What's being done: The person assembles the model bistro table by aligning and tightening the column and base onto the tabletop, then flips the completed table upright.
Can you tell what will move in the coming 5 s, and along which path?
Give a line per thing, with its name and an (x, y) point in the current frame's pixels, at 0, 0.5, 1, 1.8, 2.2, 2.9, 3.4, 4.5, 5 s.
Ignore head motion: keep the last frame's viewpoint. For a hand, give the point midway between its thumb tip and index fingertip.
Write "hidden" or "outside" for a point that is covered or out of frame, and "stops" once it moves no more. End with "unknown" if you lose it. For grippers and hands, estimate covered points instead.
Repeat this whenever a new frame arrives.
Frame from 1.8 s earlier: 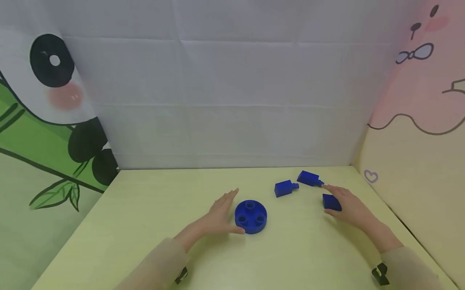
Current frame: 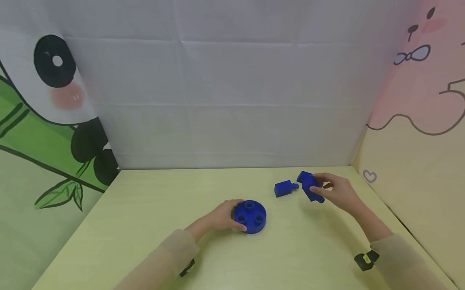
blue square leg with threaded tip: (312, 189) (292, 186) (267, 198) (263, 204) (262, 206) (263, 207) (258, 210) stops
right hand: (304, 183) (290, 180) (269, 194) (263, 202) (262, 204) (256, 206) (252, 213) (251, 207) (248, 209)

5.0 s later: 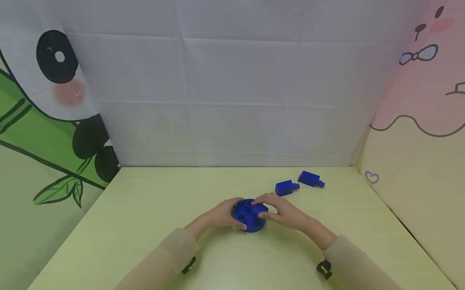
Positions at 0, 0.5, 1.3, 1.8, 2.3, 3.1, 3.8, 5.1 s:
right hand: (249, 208) (245, 202) (251, 200) (249, 203) (251, 201) (255, 200) (256, 205) (256, 210)

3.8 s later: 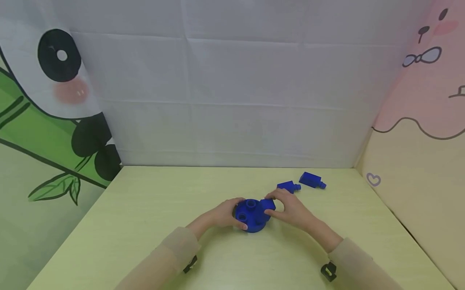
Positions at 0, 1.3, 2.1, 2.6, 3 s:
left hand: (241, 212) (241, 212) (245, 207) (264, 211) (264, 210)
right hand: (258, 205) (258, 211) (271, 199) (276, 190) (273, 189)

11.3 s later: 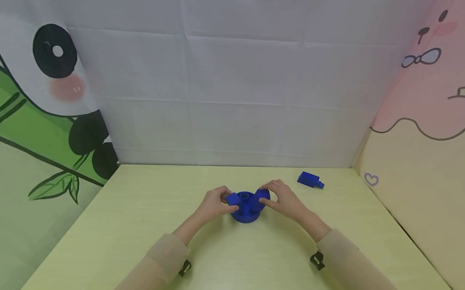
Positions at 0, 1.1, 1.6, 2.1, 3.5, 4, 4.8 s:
blue square leg with threaded tip: (260, 200) (259, 202) (259, 203) (254, 203) (251, 198) stops
right hand: (253, 195) (253, 199) (250, 202) (246, 202) (243, 196) stops

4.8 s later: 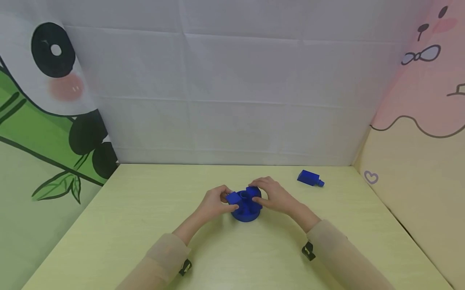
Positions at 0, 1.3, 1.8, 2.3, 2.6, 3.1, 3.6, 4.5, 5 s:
blue square leg with threaded tip: (235, 201) (235, 201) (235, 201) (235, 201) (235, 201) (235, 201) (234, 197) (236, 193) (240, 190)
blue square leg with threaded tip: (254, 196) (257, 198) (260, 199) (260, 200) (260, 200) (259, 202) (258, 205) (244, 212) (242, 212)
left hand: (229, 201) (229, 201) (230, 201) (229, 201) (230, 201) (229, 200) (227, 195) (228, 187) (232, 182)
right hand: (244, 192) (250, 193) (252, 196) (252, 199) (252, 199) (260, 190) (290, 176) (300, 175) (299, 178)

